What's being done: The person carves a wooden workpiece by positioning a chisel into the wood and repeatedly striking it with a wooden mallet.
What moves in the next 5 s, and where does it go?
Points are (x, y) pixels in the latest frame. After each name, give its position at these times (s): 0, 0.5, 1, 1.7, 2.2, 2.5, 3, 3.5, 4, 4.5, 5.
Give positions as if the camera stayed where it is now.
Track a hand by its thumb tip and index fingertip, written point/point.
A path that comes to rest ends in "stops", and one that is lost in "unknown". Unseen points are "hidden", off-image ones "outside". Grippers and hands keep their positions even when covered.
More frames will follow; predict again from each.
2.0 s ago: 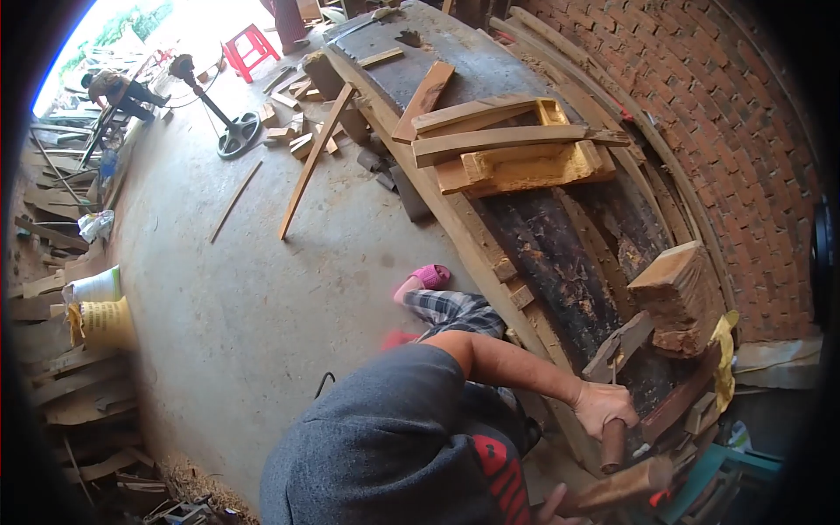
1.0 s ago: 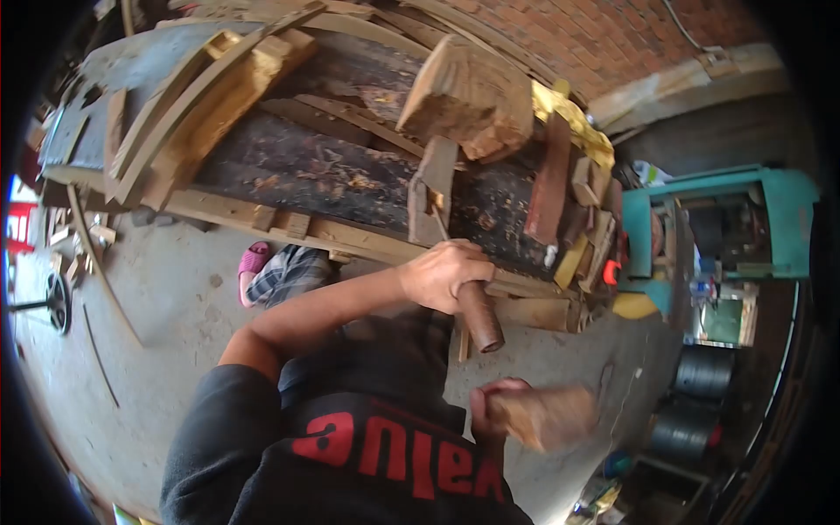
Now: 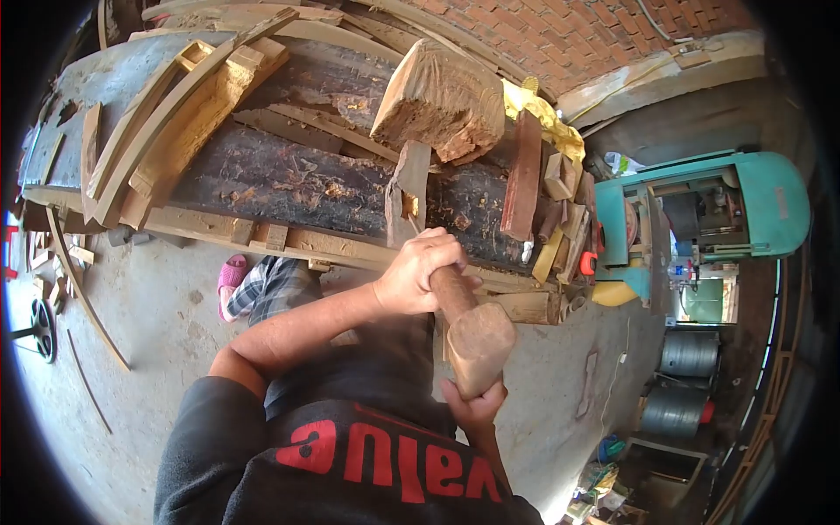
wooden-handled chisel: (444, 277) (443, 282) (444, 300) (439, 301) (470, 265) (447, 311) (439, 300) (448, 298) (451, 274) (470, 157) (444, 124)
wooden club mallet: (479, 352) (530, 392) (544, 381) (514, 350) (514, 348) (528, 373) (534, 415) (527, 345) (560, 348) (659, 239) (579, 183)
left hand: (472, 290)/(452, 273) (470, 291)/(451, 273) (467, 307)/(449, 287) (458, 308)/(445, 289) (472, 275)/(472, 257) (466, 314)/(455, 298) (461, 303)/(447, 286) (473, 297)/(459, 284) (477, 275)/(461, 262) (497, 184)/(487, 163) (476, 143)/(457, 141)
right hand: (446, 389)/(470, 371) (452, 385)/(483, 364) (472, 387)/(494, 373) (456, 375)/(483, 359) (457, 375)/(485, 358) (471, 391)/(499, 372) (456, 381)/(478, 373) (473, 370)/(500, 353) (485, 365)/(517, 338) (593, 286)/(612, 246) (558, 229)/(571, 184)

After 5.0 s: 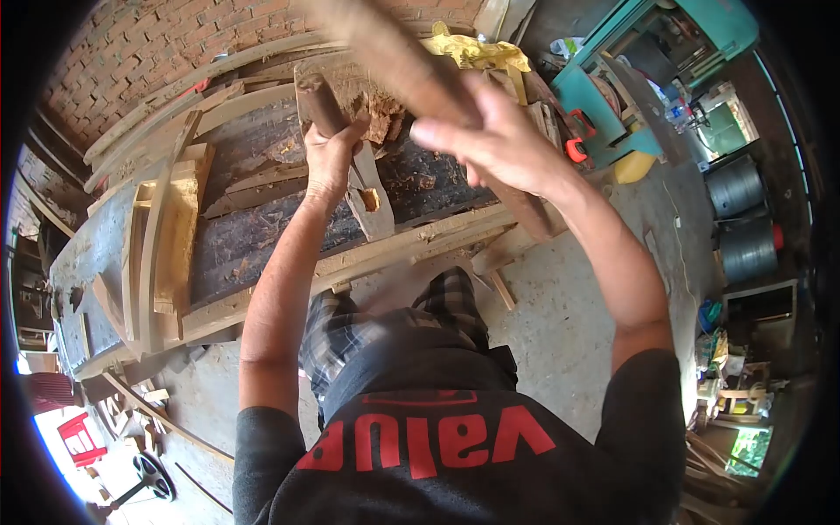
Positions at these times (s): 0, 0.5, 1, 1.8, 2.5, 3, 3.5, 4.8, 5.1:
wooden-handled chisel: (329, 123) (331, 129) (350, 131) (361, 135) (359, 150) (362, 135) (376, 138) stops
wooden club mallet: (433, 92) (427, 112) (478, 78) (443, 116) (465, 84) (491, 56) (472, 57) (506, 73) (476, 92)
left hand: (363, 119)/(349, 128) (372, 124)/(356, 130) (387, 126)/(371, 135) (397, 136)/(380, 144) (396, 143)/(381, 155) (401, 129)/(385, 148) (406, 141)/(395, 144) (412, 134)/(397, 142) (411, 139)/(398, 137)
right hand: (419, 143)/(446, 95) (429, 147)/(448, 106) (472, 110)/(474, 75) (445, 153)/(455, 117) (470, 121)/(468, 91) (482, 103)/(481, 55) (462, 121)/(470, 73) (488, 127)/(499, 90) (489, 155)/(497, 99)

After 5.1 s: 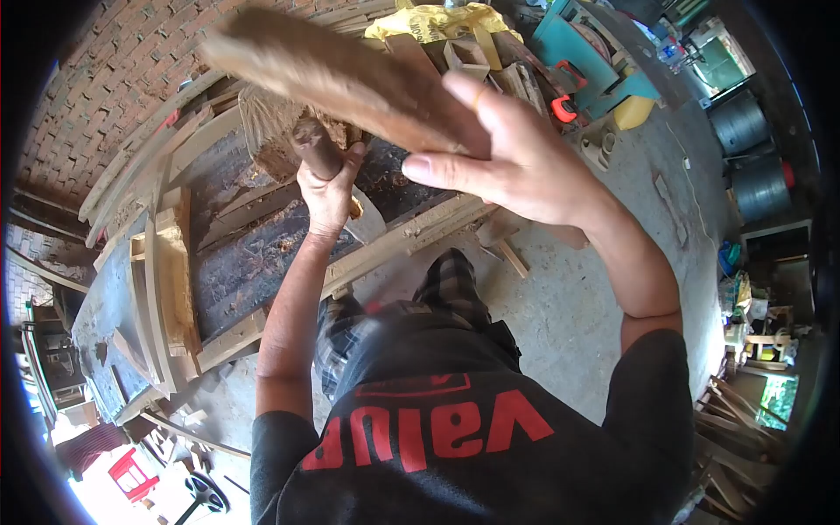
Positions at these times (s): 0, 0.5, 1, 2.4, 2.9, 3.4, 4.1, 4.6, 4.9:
wooden-handled chisel: (324, 159) (352, 160) (296, 164) (312, 129) (313, 129) (299, 129) (301, 152) (308, 161) (284, 157)
wooden club mallet: (387, 105) (418, 86) (451, 138) (443, 84) (360, 95) (372, 90) (391, 88) (362, 96) (361, 108)
left hand: (359, 151)/(346, 151) (381, 156)/(369, 142) (324, 144)/(315, 157) (344, 119)/(327, 127) (340, 116)/(323, 122) (332, 115)/(315, 122) (328, 136)/(312, 146) (338, 146)/(321, 154) (308, 138)/(295, 148)
right hand: (412, 184)/(422, 100) (428, 181)/(446, 109) (453, 200)/(458, 156) (315, 78)/(338, 4) (332, 120)/(360, 52) (335, 126)/(371, 75) (349, 133)/(383, 76) (330, 165)/(343, 82) (361, 170)/(384, 90)

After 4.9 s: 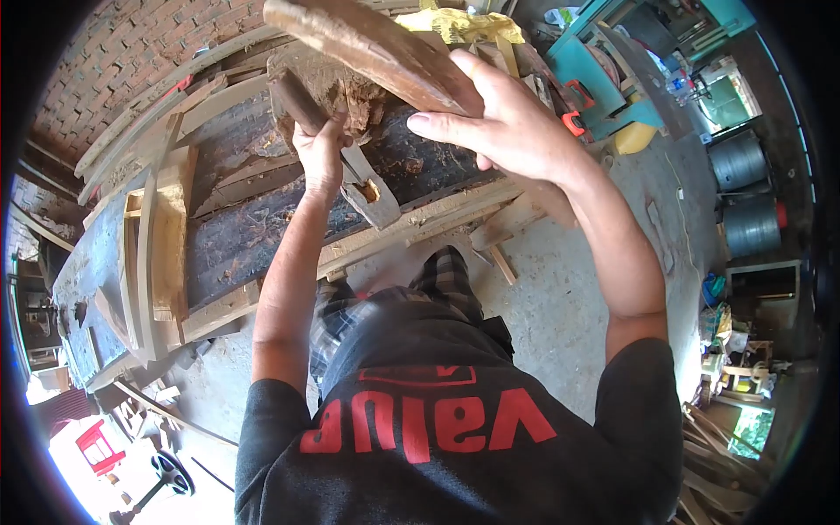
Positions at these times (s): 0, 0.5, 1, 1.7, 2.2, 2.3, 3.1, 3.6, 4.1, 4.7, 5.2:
wooden-handled chisel: (312, 122) (323, 130) (309, 120) (320, 132) (325, 132) (303, 129) (331, 143) (317, 134) (321, 117) (328, 112) (319, 109)
wooden club mallet: (417, 79) (440, 69) (423, 90) (454, 34) (375, 86) (401, 109) (354, 95) (404, 89) (416, 44) (440, 56) (401, 88)
left hand: (340, 108)/(325, 116) (357, 118)/(340, 127) (340, 107)/(325, 114) (355, 119)/(338, 127) (353, 117)/(335, 124) (337, 114)/(321, 122) (358, 131)/(340, 119) (354, 122)/(336, 126) (354, 108)/(332, 111) (357, 107)/(335, 107) (352, 99)/(332, 98)
right hand: (413, 132)/(436, 69) (418, 120)/(436, 56) (423, 137)/(443, 86) (360, 74)/outside (382, 140)/(402, 75) (394, 157)/(419, 100) (366, 144)/(386, 75) (392, 127)/(414, 86) (383, 76)/(404, 34) (372, 79)/(400, 41) (382, 110)/(408, 68)

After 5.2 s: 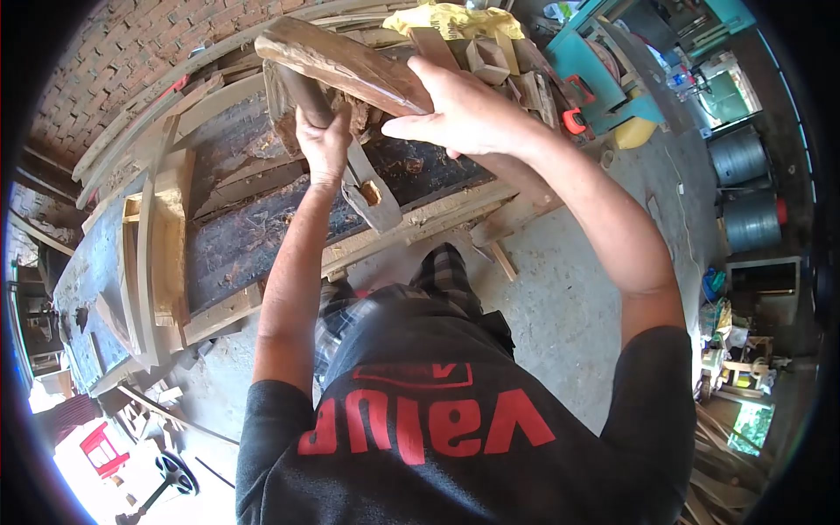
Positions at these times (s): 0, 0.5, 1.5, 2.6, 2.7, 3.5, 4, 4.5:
wooden-handled chisel: (316, 112) (326, 104) (370, 120) (420, 238) (425, 248) (356, 142) (402, 216) (423, 237)
wooden club mallet: (400, 92) (401, 60) (449, 239) (521, 251) (564, 314) (499, 251) (517, 258) (553, 301)
left hand: (350, 101)/(330, 100) (357, 101)/(337, 96) (400, 124)/(380, 108) (432, 229)/(417, 221) (435, 241)/(427, 231) (385, 149)/(372, 150) (422, 214)/(399, 203) (438, 231)/(417, 224)
right hand: (381, 116)/(407, 70) (376, 96)/(402, 46) (462, 279)/(476, 246) (487, 285)/(495, 267) (493, 287)/(504, 284) (483, 281)/(497, 260) (484, 287)/(497, 265) (481, 289)/(492, 277)

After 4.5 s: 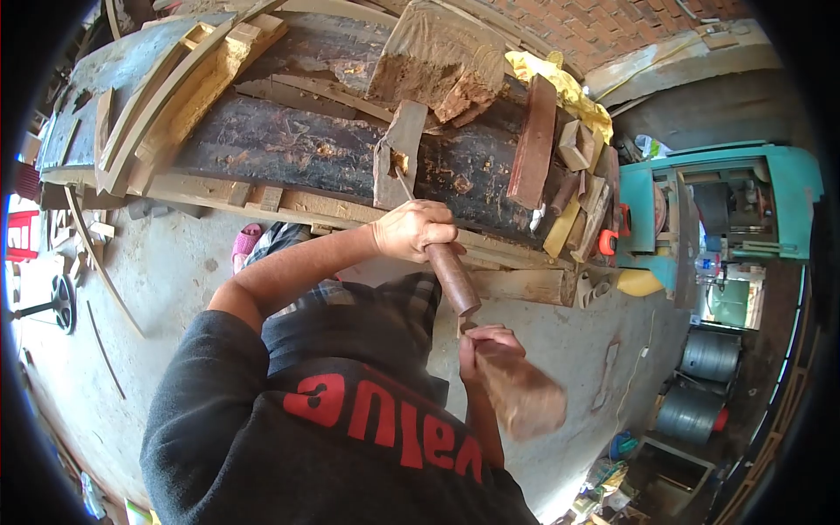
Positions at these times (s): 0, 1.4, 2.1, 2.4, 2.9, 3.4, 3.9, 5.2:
wooden-handled chisel: (440, 253) (464, 159) (458, 83) (437, 79) (492, 121) (512, 149) (504, 124) (470, 88)
wooden club mallet: (513, 383) (599, 240) (533, 220) (580, 251) (616, 250) (618, 199) (600, 106) (633, 64)
left hand: (456, 257)/(443, 238) (470, 180)/(471, 159) (491, 100)/(477, 85) (468, 93)/(456, 94) (509, 132)/(497, 117) (517, 157)/(516, 133) (519, 132)/(505, 107) (478, 92)/(462, 77)
right hand: (456, 333)/(472, 329) (530, 279)/(560, 252) (521, 242)/(528, 231) (577, 278)/(576, 263) (618, 277)/(613, 261) (622, 228)/(616, 215) (612, 141)/(602, 122) (601, 103)/(589, 73)

